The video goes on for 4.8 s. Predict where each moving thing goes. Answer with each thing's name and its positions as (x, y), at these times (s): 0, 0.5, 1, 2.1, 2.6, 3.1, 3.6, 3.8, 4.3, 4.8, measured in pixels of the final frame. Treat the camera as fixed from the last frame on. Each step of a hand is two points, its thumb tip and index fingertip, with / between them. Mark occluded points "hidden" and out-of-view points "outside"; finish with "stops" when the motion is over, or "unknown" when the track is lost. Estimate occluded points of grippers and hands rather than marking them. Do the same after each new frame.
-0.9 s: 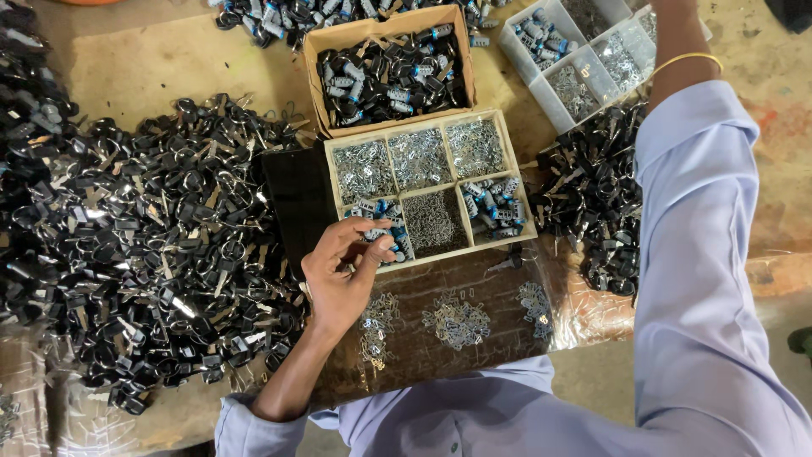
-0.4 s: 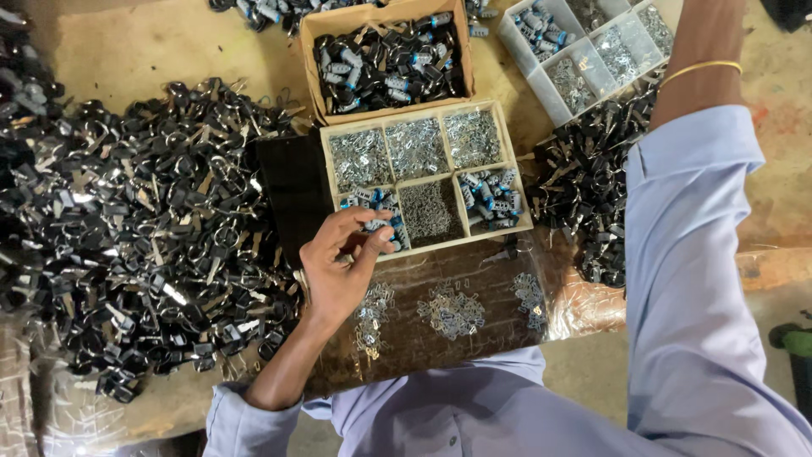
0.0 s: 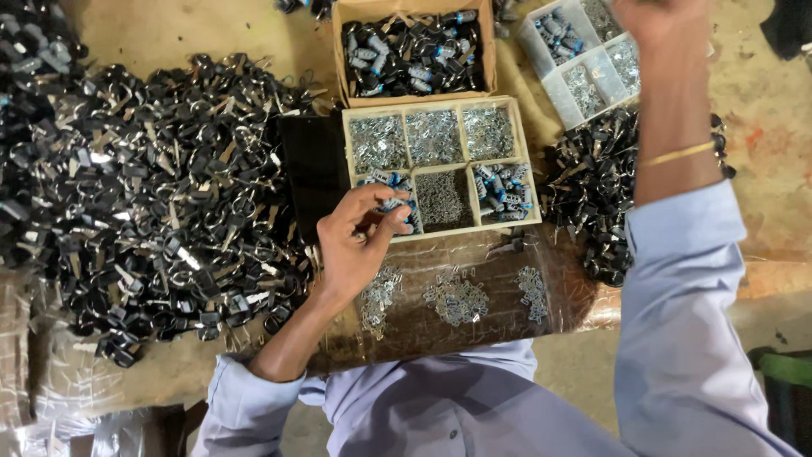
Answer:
clear plastic compartment box: (604, 46) (604, 46) (604, 46) (636, 45) (629, 39) (618, 30) stops
silver and blue lock cylinder: (395, 206) (386, 210) (386, 210) hidden hidden hidden (420, 218) (430, 209) (433, 201) (426, 209)
left hand: (402, 212)/(392, 192) (397, 216)/(386, 196) (396, 216)/(385, 196) (405, 211)/(394, 191) (411, 209)/(401, 189) (410, 217)/(403, 197) (421, 227)/(415, 208) (429, 218)/(425, 202) (430, 213)/(426, 193) (425, 219)/(423, 200)

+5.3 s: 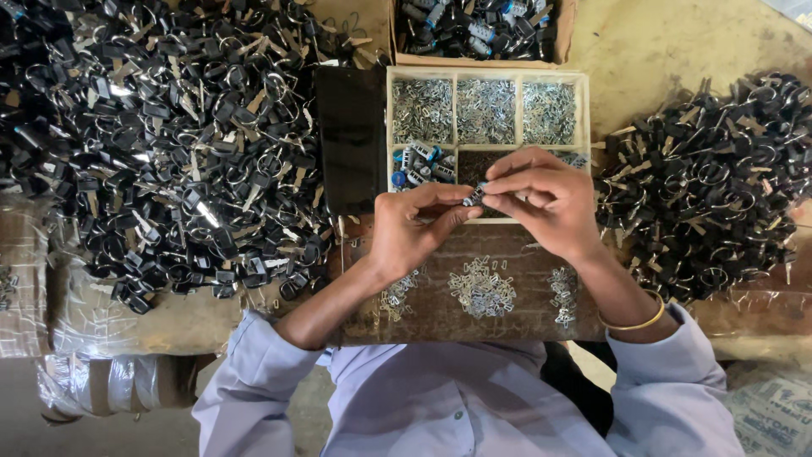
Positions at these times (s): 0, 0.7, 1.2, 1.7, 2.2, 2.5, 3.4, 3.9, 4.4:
right hand: (492, 198)/(489, 187) (487, 206)/(478, 196) (501, 185)/(504, 172) (508, 171)/(514, 160) (490, 202)/(485, 194) (484, 203)/(480, 192) (493, 198)/(487, 187) (495, 201)/(488, 188) (500, 197)/(486, 188)

